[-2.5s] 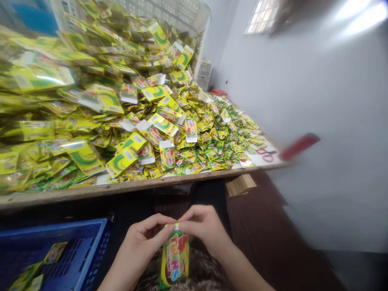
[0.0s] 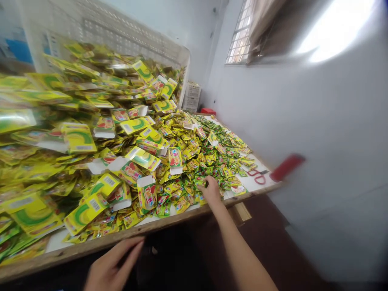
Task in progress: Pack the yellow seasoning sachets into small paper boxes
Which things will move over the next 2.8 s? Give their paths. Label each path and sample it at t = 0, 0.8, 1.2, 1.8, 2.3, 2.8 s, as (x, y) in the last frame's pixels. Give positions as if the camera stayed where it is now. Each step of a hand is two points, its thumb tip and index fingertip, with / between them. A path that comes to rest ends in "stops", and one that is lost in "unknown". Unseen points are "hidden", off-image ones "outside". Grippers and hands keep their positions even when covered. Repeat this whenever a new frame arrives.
bunch of yellow-green seasoning sachets: (201, 183) (196, 196) (197, 194) (177, 199) (165, 208) (173, 213)
right hand: (200, 186)/(204, 182) (198, 196)/(201, 189) (199, 194)/(202, 185) (180, 203)/(188, 196) (167, 212)/(173, 205) (171, 212)/(173, 212)

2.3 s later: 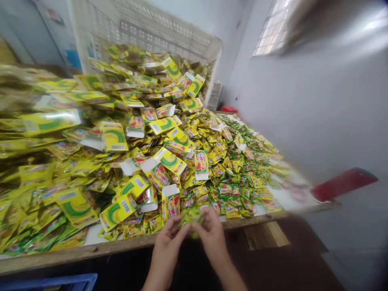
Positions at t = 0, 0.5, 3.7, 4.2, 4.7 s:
bunch of yellow-green seasoning sachets: (192, 218) (199, 224) hidden hidden hidden
left hand: (189, 225)/(186, 218) (173, 208)/(160, 198) unknown
right hand: (194, 223)/(199, 215) (197, 224)/(199, 223) outside (194, 198)/(196, 196) (198, 196)/(204, 193)

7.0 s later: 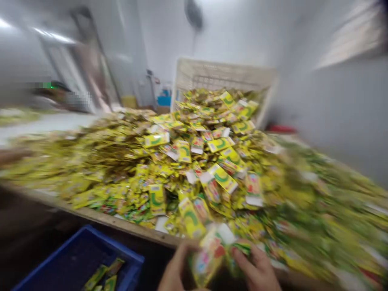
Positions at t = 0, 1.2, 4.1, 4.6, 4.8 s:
small yellow paper box: (209, 255) outside hidden hidden hidden
bunch of yellow-green seasoning sachets: (240, 255) outside hidden hidden hidden
bunch of yellow-green seasoning sachets: hidden hidden hidden (253, 235) (263, 245)
left hand: (211, 285)/(204, 251) outside unknown
right hand: (236, 255)/(233, 255) outside (237, 289)/outside (253, 246)/(251, 233) (264, 245)/(261, 236)

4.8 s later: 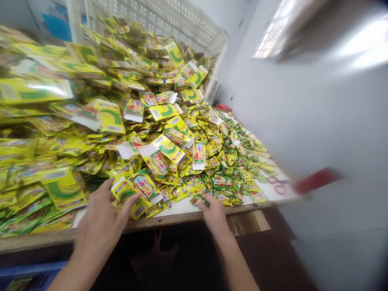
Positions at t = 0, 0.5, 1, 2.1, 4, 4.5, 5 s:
small yellow paper box: (129, 196) (104, 225) (162, 270) outside outside hidden hidden
bunch of yellow-green seasoning sachets: (200, 200) (200, 194) (175, 227) hidden hidden hidden hidden
left hand: (142, 190)/(114, 175) (99, 218)/(88, 205) (163, 250)/(166, 236) unknown
right hand: (201, 200)/(199, 194) (201, 194)/(203, 189) (181, 231)/(178, 225) outside outside/(166, 284) (171, 265)/(169, 249) (180, 202)/(175, 196)

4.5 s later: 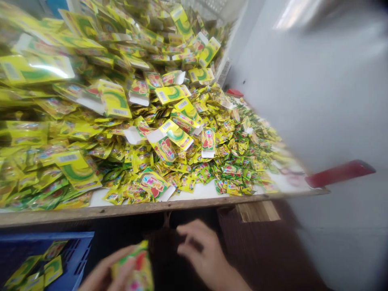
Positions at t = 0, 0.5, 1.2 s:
small yellow paper box: (156, 184) (156, 184) (159, 200)
right hand: (181, 246)/(179, 232) (189, 189)/(183, 182) (210, 181)/(201, 175)

